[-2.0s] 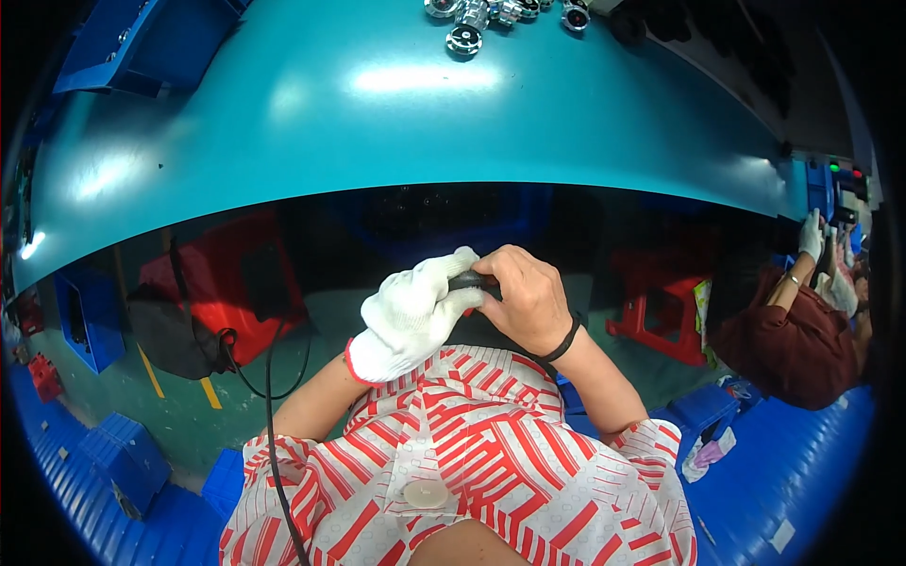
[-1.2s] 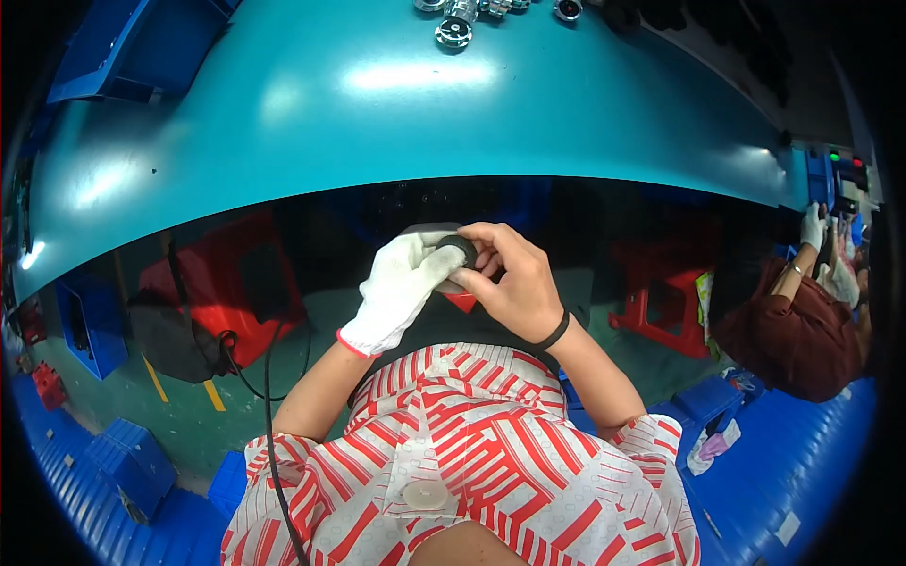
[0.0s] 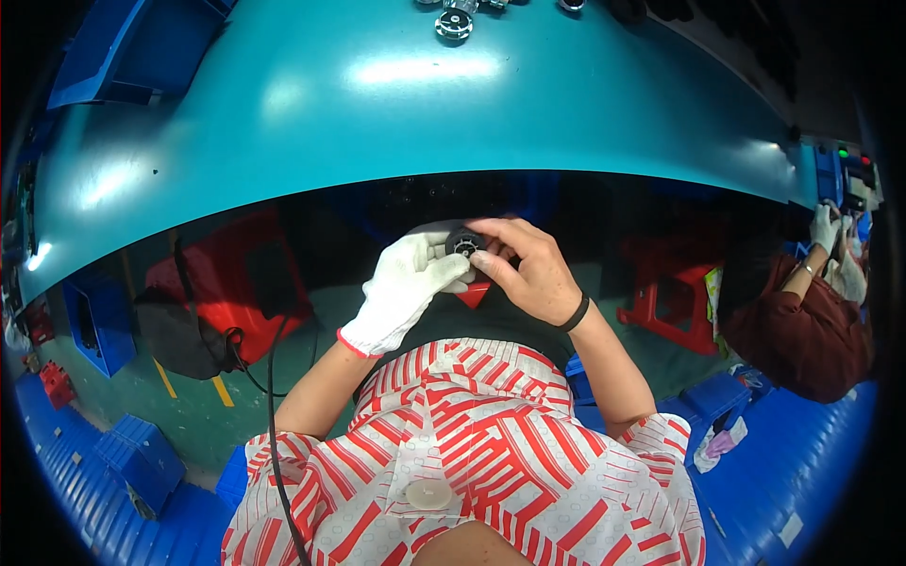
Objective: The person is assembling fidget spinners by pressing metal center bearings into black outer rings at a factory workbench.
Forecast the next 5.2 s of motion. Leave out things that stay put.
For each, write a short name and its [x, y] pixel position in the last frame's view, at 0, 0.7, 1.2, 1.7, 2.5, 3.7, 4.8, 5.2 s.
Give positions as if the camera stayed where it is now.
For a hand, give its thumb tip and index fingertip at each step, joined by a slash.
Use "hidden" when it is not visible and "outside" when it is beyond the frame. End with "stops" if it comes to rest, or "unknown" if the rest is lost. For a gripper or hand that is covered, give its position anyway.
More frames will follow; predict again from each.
black ring with metal center: [464, 246] [455, 246] [466, 255] [464, 261] [471, 269] [474, 270] hidden hidden
black rubber ring: hidden hidden hidden hidden hidden hidden [628, 9] [554, 215]
left hand: [468, 256]/[471, 241] [463, 249]/[459, 230] [471, 258]/[463, 229] [469, 263]/[461, 246] [479, 275]/[467, 234] [450, 268]/[463, 239] [486, 250]/[496, 230] [470, 243]/[477, 208]
right hand: [485, 259]/[475, 231] [466, 270]/[469, 231] [464, 273]/[484, 231] [467, 282]/[469, 239] [465, 279]/[475, 246] [511, 238]/[454, 285] [639, 41]/[643, 34] [590, 235]/[560, 213]

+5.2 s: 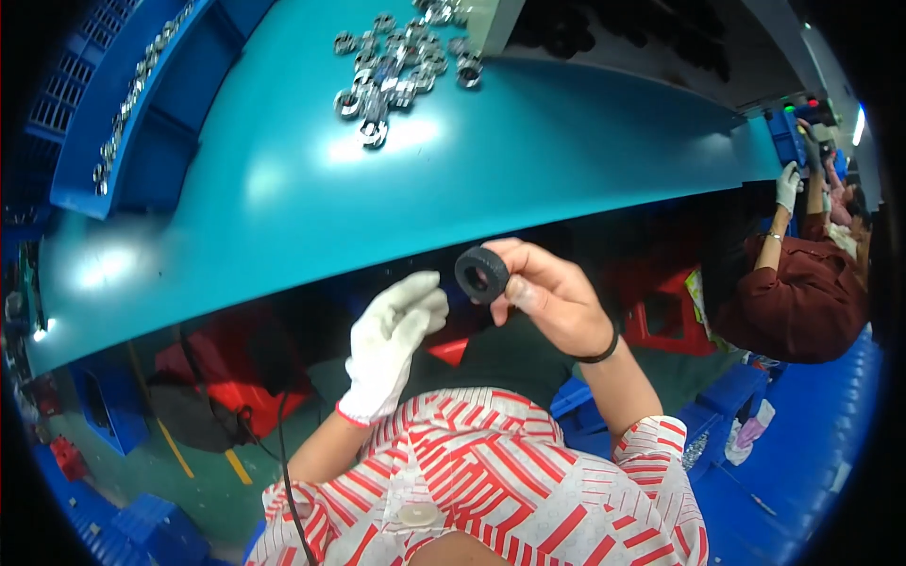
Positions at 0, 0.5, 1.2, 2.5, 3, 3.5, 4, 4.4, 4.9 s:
black rubber ring: [481, 275] [432, 330] [411, 328] [401, 315] [418, 314] [427, 316] [433, 328] [430, 314] [434, 318]
chrome center hub: [372, 133] [372, 133] [372, 133] [392, 150] [427, 322] [431, 327] [434, 324] [436, 321] hidden
left hand: [424, 310]/[429, 278] [429, 358]/[409, 307] [399, 334]/[413, 302] [385, 319]/[393, 293] [412, 329]/[411, 296] [437, 333]/[418, 301] [440, 337]/[433, 314] [435, 323]/[421, 301] [439, 324]/[429, 299]
right hand: [514, 285]/[487, 272] [465, 326]/[436, 334] [424, 345]/[424, 317] [397, 161]/[406, 134] [436, 332]/[433, 310] [445, 340]/[439, 298] [453, 333]/[448, 314] [446, 327]/[439, 301] [448, 325]/[437, 299]

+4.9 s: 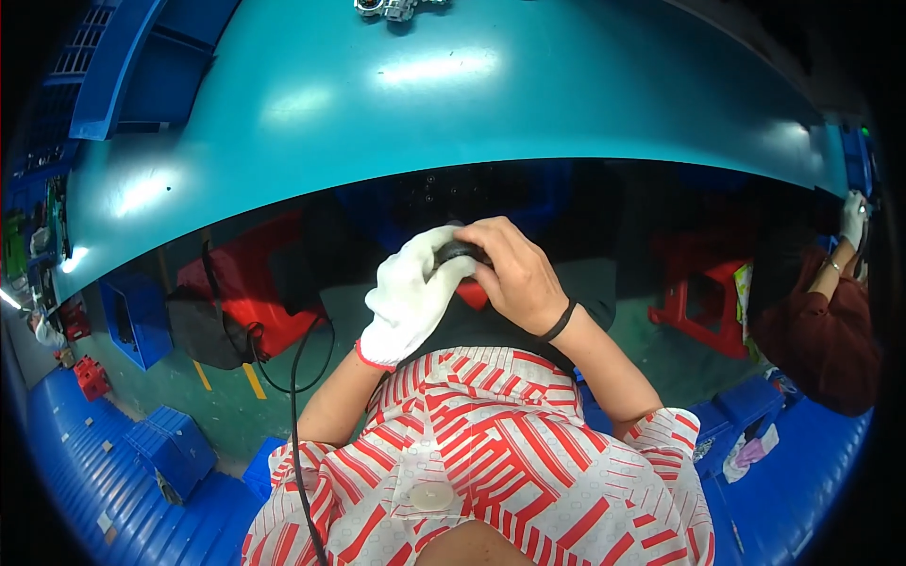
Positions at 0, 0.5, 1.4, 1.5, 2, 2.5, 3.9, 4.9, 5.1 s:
black rubber ring: [460, 253] [466, 255] [474, 267] [475, 269] [488, 257] [482, 257] [491, 257] hidden hidden
chrome center hub: hidden hidden [474, 266] [475, 268] [487, 258] [482, 259] [494, 258] hidden hidden
left hand: [464, 260]/[457, 232] [472, 255]/[467, 236] [485, 274]/[483, 245] [485, 274]/[481, 243] [495, 261]/[492, 239] [492, 270]/[484, 241] [416, 222]/[432, 216] [450, 230]/[459, 217] [448, 237]/[458, 223]
right hand: [475, 263]/[465, 232] [477, 271]/[478, 235] [487, 275]/[477, 243] [486, 277]/[478, 248] [493, 268]/[505, 235] [489, 282]/[493, 243] [527, 226]/[460, 274] outside [635, 20]/[643, 4]

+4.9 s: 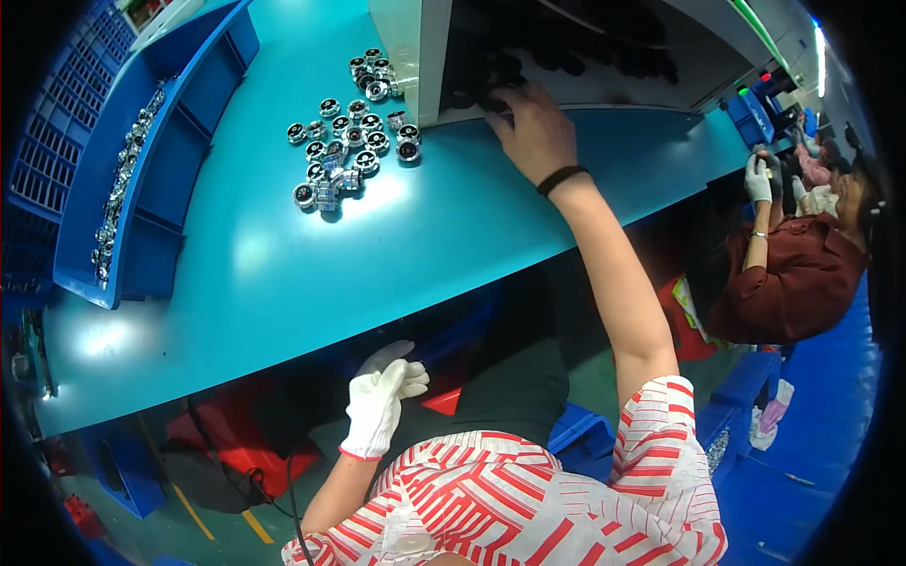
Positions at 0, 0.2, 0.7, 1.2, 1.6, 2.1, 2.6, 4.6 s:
black rubber ring: [495, 102] [491, 126] [432, 379] [410, 389] [406, 387] [401, 386] [397, 383] [414, 387]
chrome center hub: [327, 197] [327, 197] [327, 197] [327, 197] [327, 197] [327, 197] [330, 197] [417, 394]
left hand: [402, 362]/[407, 348] [403, 368]/[408, 353] [404, 378]/[402, 354] [386, 390]/[399, 369] [382, 390]/[395, 372] [387, 390]/[395, 369] [383, 388]/[391, 368] [426, 397]/[403, 366]
right hand: [496, 114]/[499, 95] [498, 148]/[503, 127] [459, 369]/[432, 380] [422, 407]/[417, 377] [419, 404]/[412, 369] [410, 400]/[403, 376] [347, 204]/[337, 191] [440, 395]/[419, 368]

